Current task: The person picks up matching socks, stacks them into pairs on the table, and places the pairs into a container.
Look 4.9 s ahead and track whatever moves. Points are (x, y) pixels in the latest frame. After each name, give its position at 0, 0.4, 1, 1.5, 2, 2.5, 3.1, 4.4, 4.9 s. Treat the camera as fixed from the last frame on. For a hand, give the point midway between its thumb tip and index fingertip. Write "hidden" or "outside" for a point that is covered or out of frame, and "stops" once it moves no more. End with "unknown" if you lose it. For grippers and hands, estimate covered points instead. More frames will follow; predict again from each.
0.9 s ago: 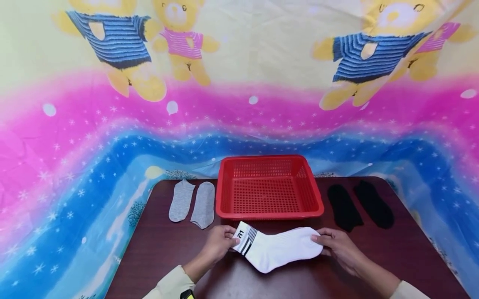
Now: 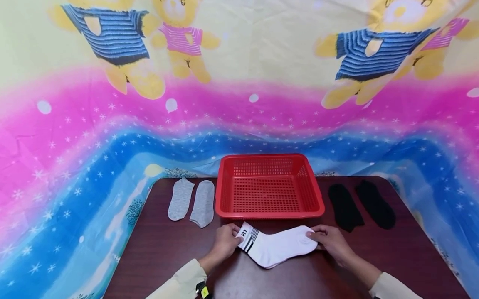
white sock with black stripes: (275, 247) (275, 246) (275, 247) (275, 249) (276, 249) (279, 259) (278, 245) (270, 178) (267, 180)
second white sock with black stripes: (275, 262) (275, 262) (275, 262) (273, 263) hidden hidden (271, 259) (264, 193) (260, 194)
left hand: (244, 238) (244, 238) (246, 237) (246, 241) (246, 238) (248, 247) (243, 231) (237, 168) (241, 170)
right hand: (310, 234) (312, 234) (309, 232) (309, 233) (309, 237) (311, 244) (316, 229) (311, 162) (297, 166)

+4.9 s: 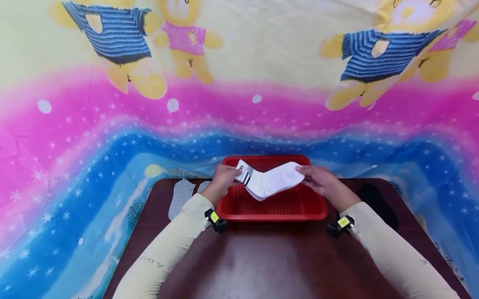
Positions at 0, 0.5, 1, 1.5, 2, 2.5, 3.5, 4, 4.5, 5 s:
white sock with black stripes: (269, 182) (270, 191) (269, 193) (268, 197) stops
second white sock with black stripes: (263, 197) (265, 205) (265, 207) (264, 209) (265, 210) (265, 209) hidden hidden hidden hidden
black ankle sock: (352, 208) (352, 208) (352, 208) (352, 208) (352, 208) (352, 208) (352, 208) (349, 210) (349, 210) (344, 215)
left hand: (243, 171) (247, 181) (243, 184) (245, 190) (245, 197) (248, 196) (231, 217) stops
right hand: (299, 167) (294, 176) (295, 182) (294, 187) (298, 187) (310, 184) (363, 214) (363, 216) (364, 215) (359, 223)

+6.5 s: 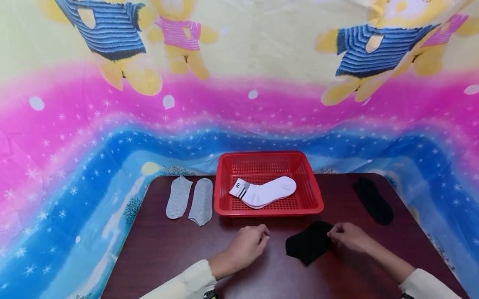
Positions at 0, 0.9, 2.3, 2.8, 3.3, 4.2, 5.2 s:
black ankle sock: (309, 243) (317, 243) (305, 243) (287, 245) (271, 250) (271, 254) (270, 254)
left hand: (273, 237) (297, 244) (288, 236) (264, 234) (250, 239) (246, 243) (257, 268)
right hand: (334, 237) (334, 222) (324, 230) (312, 232) (297, 242) (302, 250) (289, 266)

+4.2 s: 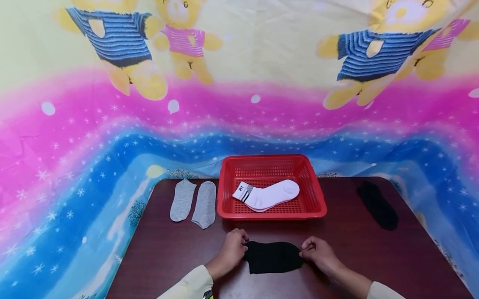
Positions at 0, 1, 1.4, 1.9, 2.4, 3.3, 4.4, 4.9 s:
left hand: (249, 246) (259, 271) (260, 264) (260, 252) (260, 242) (255, 240) (255, 250) (254, 246)
right hand: (304, 254) (292, 269) (291, 262) (295, 253) (300, 247) (300, 250) (302, 248) (303, 245)

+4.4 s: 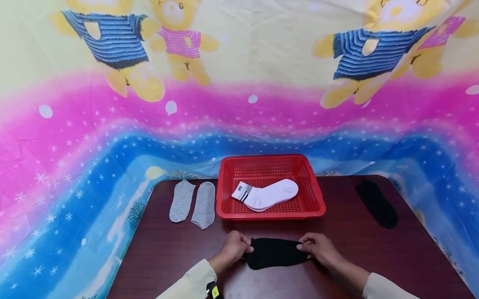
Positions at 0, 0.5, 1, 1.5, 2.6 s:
left hand: (254, 250) (254, 246) (253, 247) (251, 245) (241, 217)
right hand: (301, 247) (302, 244) (301, 244) (305, 241) (361, 216)

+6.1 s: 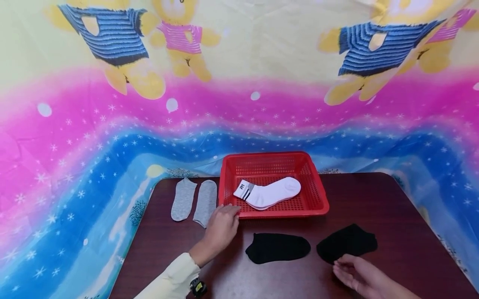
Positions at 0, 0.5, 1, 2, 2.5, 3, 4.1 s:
second black ankle sock: (347, 243) (347, 245) (348, 245) (349, 243) (352, 245) (351, 239) (299, 257)
left hand: (243, 212) (303, 240) (331, 245) (334, 248) unknown
right hand: (343, 260) (372, 231) (369, 230) (368, 234) (369, 236) (367, 234) (328, 249)

